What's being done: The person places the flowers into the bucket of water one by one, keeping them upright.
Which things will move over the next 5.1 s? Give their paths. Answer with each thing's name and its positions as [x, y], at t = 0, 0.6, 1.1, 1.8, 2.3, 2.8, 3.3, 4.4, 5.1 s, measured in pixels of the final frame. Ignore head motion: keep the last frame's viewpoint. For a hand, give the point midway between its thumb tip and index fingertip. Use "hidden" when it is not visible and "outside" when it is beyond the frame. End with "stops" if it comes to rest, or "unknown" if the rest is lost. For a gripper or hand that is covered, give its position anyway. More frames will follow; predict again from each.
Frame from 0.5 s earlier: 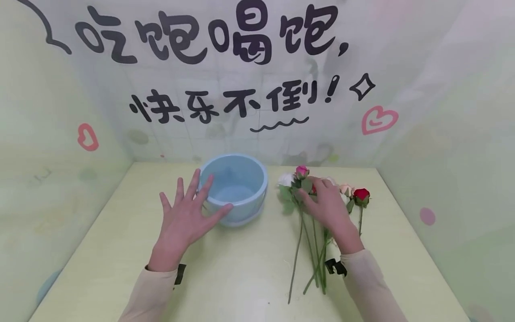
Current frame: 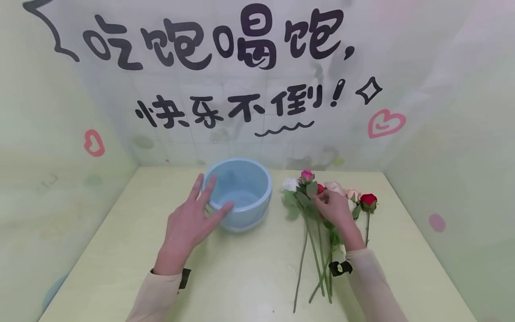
bright pink rose: [307, 224] [307, 224] [307, 224] [307, 223] [307, 224] [306, 222] [307, 216] [304, 168] [305, 133]
right hand: [306, 199] [302, 210] [299, 217] [299, 217] [299, 218] [298, 215] [299, 209] [296, 163] [295, 130]

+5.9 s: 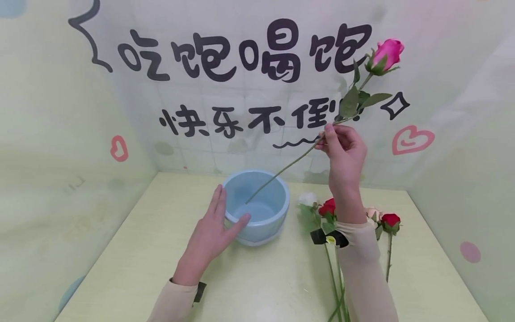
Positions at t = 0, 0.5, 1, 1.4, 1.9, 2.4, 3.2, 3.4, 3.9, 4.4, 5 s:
bright pink rose: [324, 135] [309, 140] [292, 150] [284, 157] [276, 160] [270, 163] [270, 169] stops
right hand: [319, 127] [300, 135] [281, 148] [274, 155] [265, 163] [260, 167] [261, 172] stops

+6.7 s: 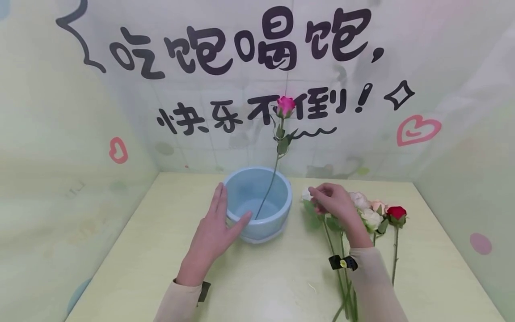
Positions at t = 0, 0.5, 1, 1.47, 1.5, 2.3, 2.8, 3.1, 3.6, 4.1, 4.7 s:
white rose: [327, 233] [327, 233] [327, 233] [327, 233] [327, 233] [327, 233] [327, 234] [327, 234] [326, 234] [324, 230] [327, 217]
right hand: [303, 192] [317, 207] [320, 219] [318, 224] [318, 224] [318, 230] [317, 232] [317, 233] [317, 232] [316, 227] [316, 215]

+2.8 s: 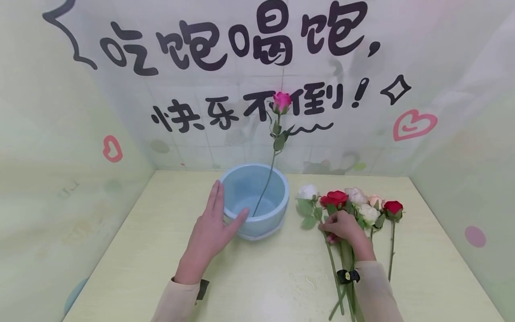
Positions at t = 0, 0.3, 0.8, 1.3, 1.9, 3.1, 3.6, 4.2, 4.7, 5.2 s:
white rose: [324, 230] [324, 230] [324, 229] [321, 226] [324, 213] [326, 181] [318, 167] [319, 145] [317, 131] [309, 140]
right hand: [315, 228] [315, 229] [314, 228] [313, 223] [313, 211] [317, 178] [309, 165] [310, 143] [307, 131] [301, 135]

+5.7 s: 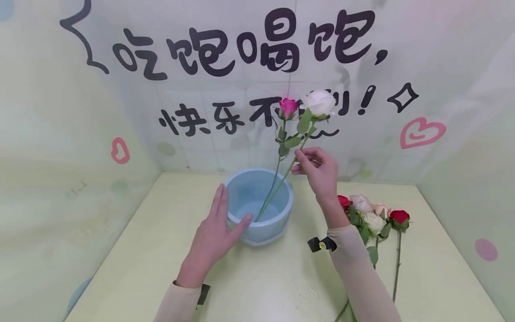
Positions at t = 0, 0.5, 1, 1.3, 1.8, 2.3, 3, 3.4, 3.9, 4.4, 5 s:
white rose: [298, 156] [287, 163] [285, 170] [283, 172] [281, 174] [279, 175] stops
right hand: [290, 153] [280, 162] [277, 169] [275, 172] [274, 174] [273, 176] [274, 177] [275, 177] stops

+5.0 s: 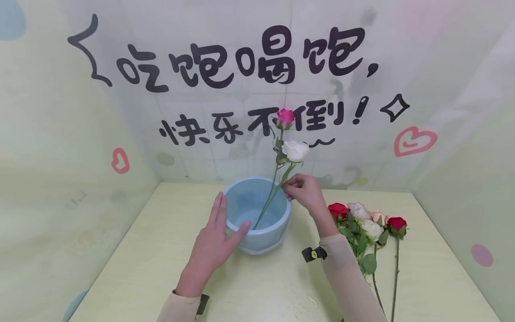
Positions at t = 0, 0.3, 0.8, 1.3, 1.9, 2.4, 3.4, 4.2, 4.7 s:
right hand: [277, 187] [277, 187] [280, 188] [297, 188] [329, 213] [335, 232] [338, 250] [334, 253] [334, 253]

